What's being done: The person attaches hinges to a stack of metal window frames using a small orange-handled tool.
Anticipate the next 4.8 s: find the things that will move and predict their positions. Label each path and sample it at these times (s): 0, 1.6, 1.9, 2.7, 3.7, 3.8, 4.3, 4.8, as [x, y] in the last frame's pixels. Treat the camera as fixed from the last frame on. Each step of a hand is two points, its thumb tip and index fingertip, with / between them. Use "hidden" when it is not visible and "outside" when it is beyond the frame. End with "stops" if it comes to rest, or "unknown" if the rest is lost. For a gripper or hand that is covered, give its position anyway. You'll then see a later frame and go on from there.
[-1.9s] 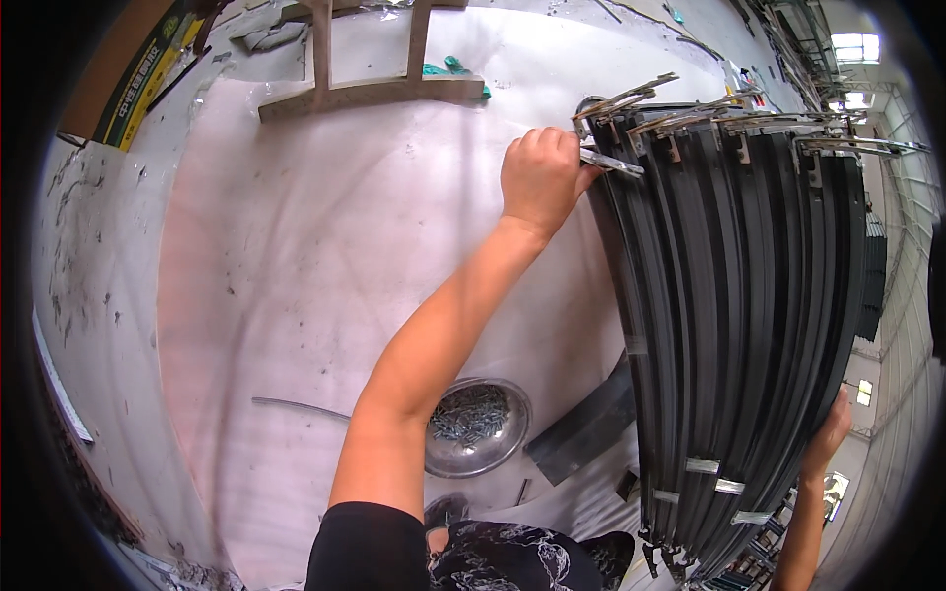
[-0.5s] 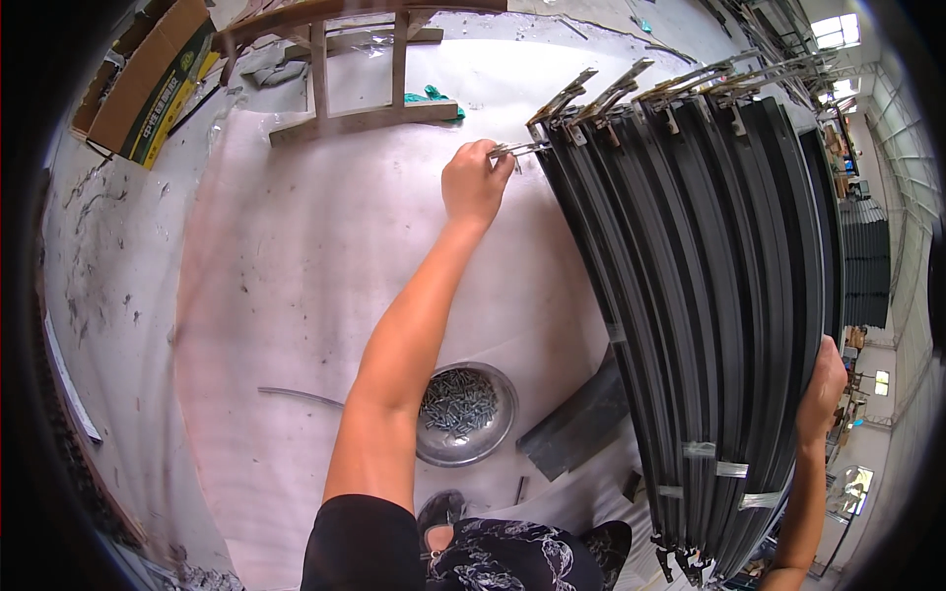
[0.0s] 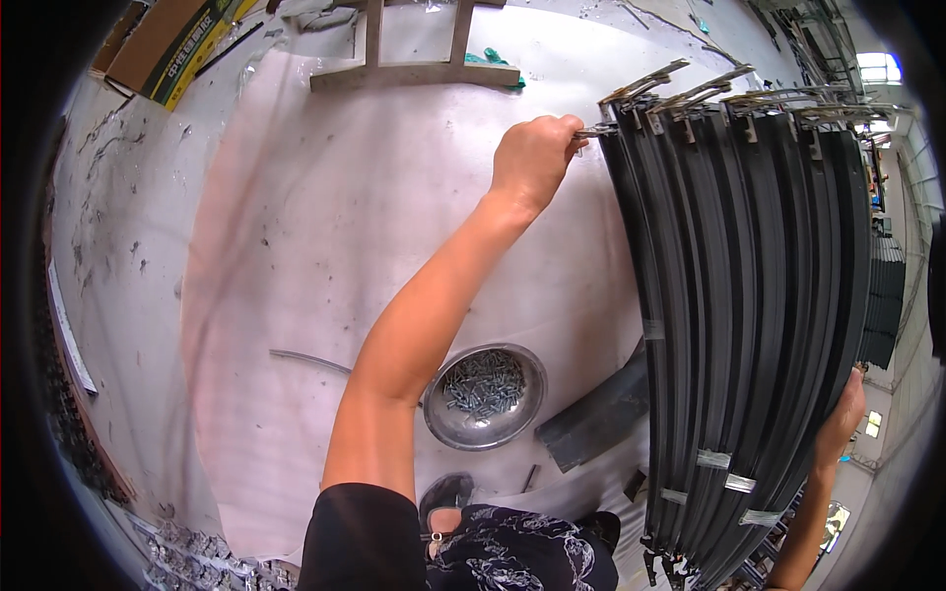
metal window hinge: [590, 133] [570, 125] [571, 122] [621, 99] [598, 115] [596, 121] [590, 116] [590, 116]
left hand: [584, 140]/[576, 134] [562, 130]/[547, 124] [565, 127]/[550, 123] [634, 100]/[606, 90] [589, 97]/[580, 107] [587, 95]/[577, 108] [586, 386]/[588, 367] [572, 491]/[567, 487]
right hand: [857, 376]/[840, 375] [858, 382]/[839, 386] [857, 383]/[840, 382] [855, 382]/[838, 379] [855, 379]/[844, 364] [855, 376]/[844, 363] [852, 363]/[843, 356] [607, 574]/[608, 570]

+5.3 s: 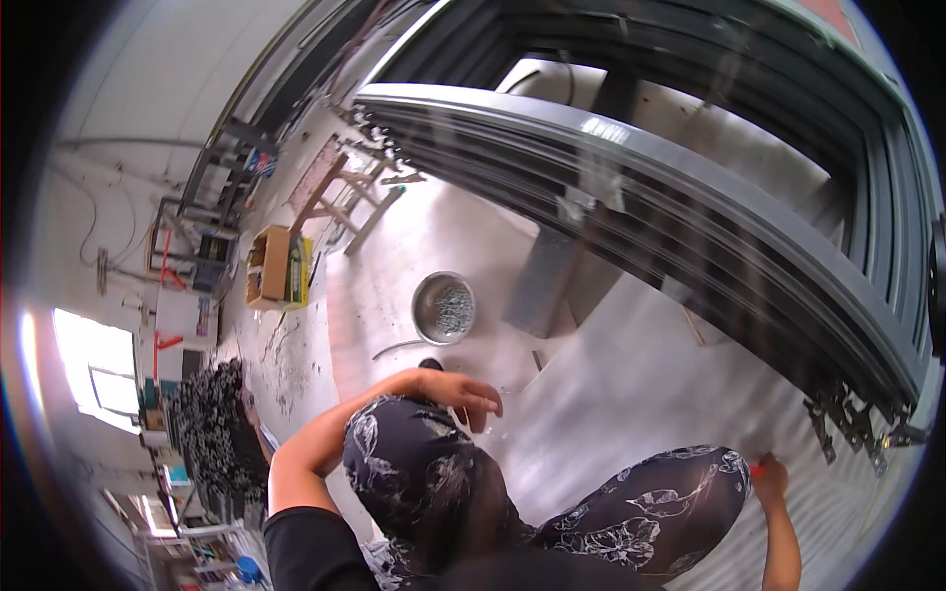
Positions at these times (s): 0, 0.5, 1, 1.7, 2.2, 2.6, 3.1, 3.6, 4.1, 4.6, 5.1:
small orange-handled tool: [757, 471] [530, 290] [431, 216] [458, 185] [453, 181] [453, 181] [455, 176] [457, 182] [456, 179] [465, 182] [465, 176]
left hand: [497, 403]/[500, 412] [493, 304]/[532, 292] [424, 212]/[435, 214] [450, 182]/[455, 184] [445, 179]/[444, 186] [447, 178]/[443, 187] [442, 173]/[453, 183] [446, 175]/[453, 180] [443, 178]/[450, 182] [448, 180]/[456, 179] [448, 177]/[456, 176]
right hand: [751, 469]/[762, 463] [519, 305]/[523, 279] [420, 95]/[411, 76] [442, 78]/[484, 61] [445, 76]/[486, 59] [445, 77]/[484, 60] [443, 79]/[475, 65] stops

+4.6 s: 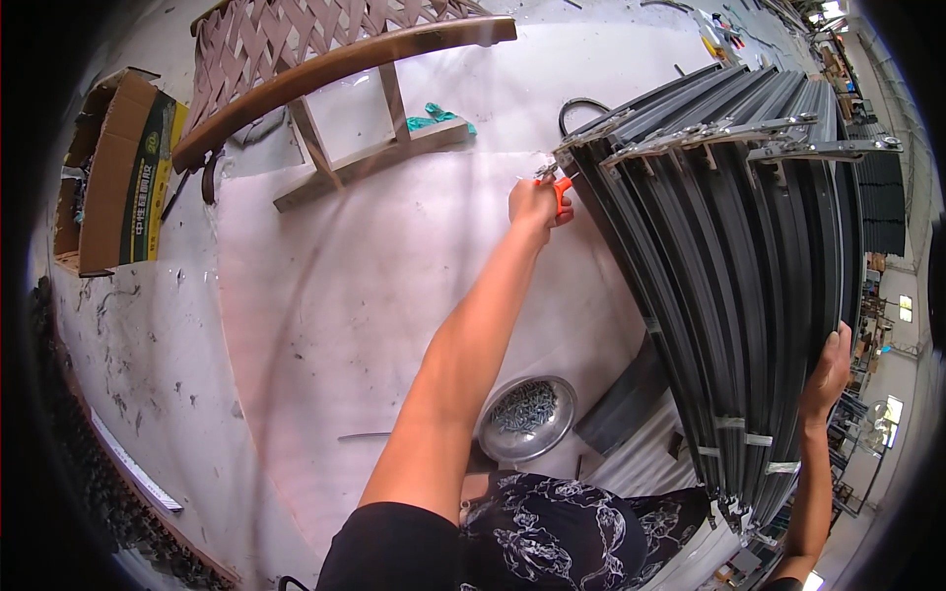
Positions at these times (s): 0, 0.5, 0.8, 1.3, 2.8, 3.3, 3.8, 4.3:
small orange-handled tool: [562, 195] [563, 184] [553, 184] [563, 185] [555, 192] [542, 212] [581, 349] [595, 472]
left hand: [545, 178]/[557, 184] [544, 168]/[556, 177] [568, 184]/[568, 186] [558, 192]/[549, 184] [562, 177]/[561, 197] [547, 186]/[549, 208] [592, 361]/[577, 352] [596, 481]/[590, 469]
right hand: [836, 335]/[828, 324] [833, 331]/[829, 320] [826, 326]/[829, 316] [826, 329]/[830, 318] [824, 329]/[831, 317] [819, 330]/[830, 319] [810, 325]/[831, 316] [803, 346]/[834, 323]

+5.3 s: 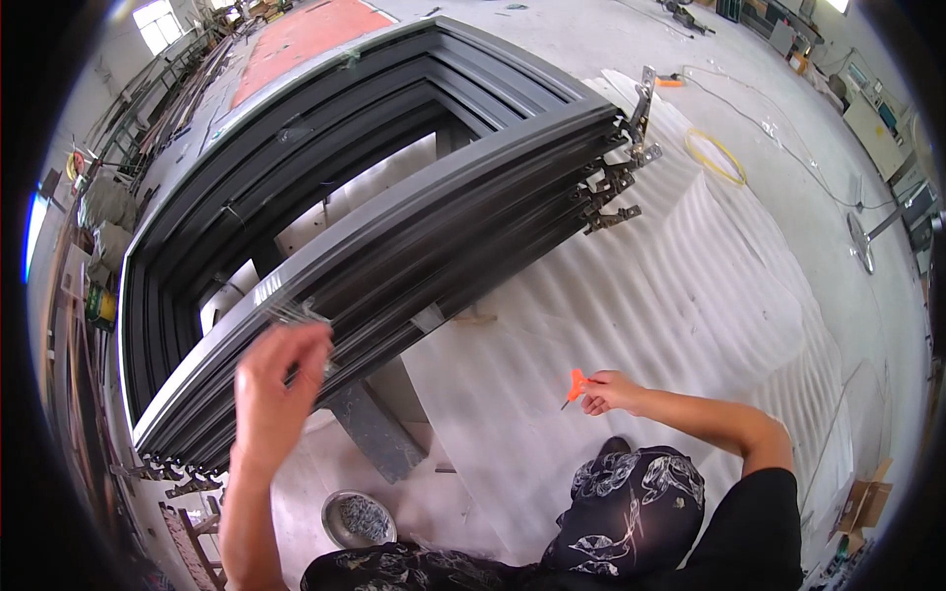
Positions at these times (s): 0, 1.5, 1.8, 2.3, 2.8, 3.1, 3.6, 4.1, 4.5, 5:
small orange-handled tool: [576, 386] [618, 399] [618, 399] [618, 399] [618, 399] [618, 399] [618, 399] [618, 399] [618, 399] hidden
left hand: [325, 352]/[325, 333] [363, 280]/[314, 252] [366, 272]/[320, 247] outside unknown
right hand: [582, 387]/[585, 403] [593, 434]/[605, 433] [608, 449]/[621, 449] outside/[569, 570] outside outside unknown

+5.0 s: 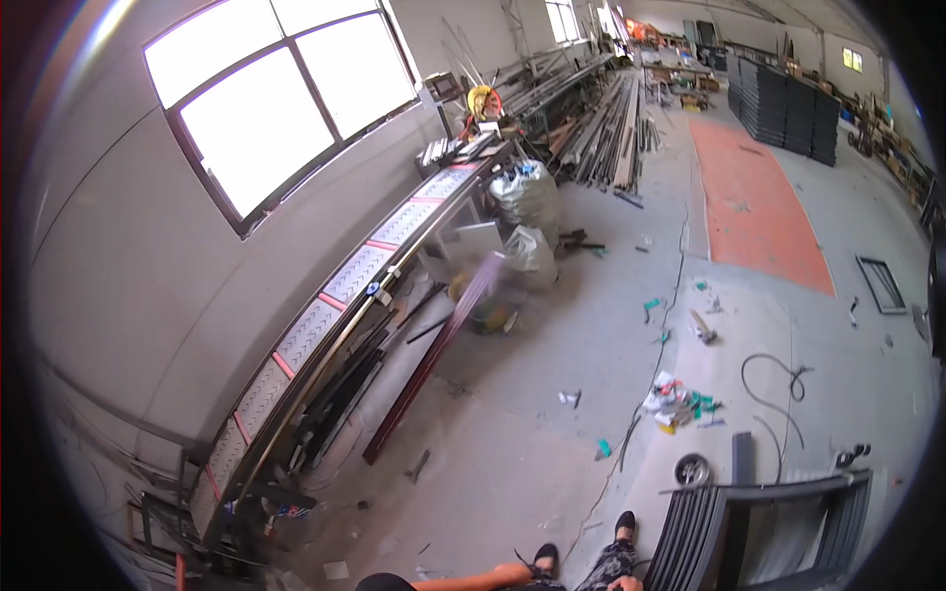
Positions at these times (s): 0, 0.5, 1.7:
left hand: [533, 581]/[523, 579] [584, 503]/[579, 503] [742, 338]/[729, 336]
right hand: [611, 584]/[615, 585] [660, 511]/[661, 513] [786, 387]/[781, 391]

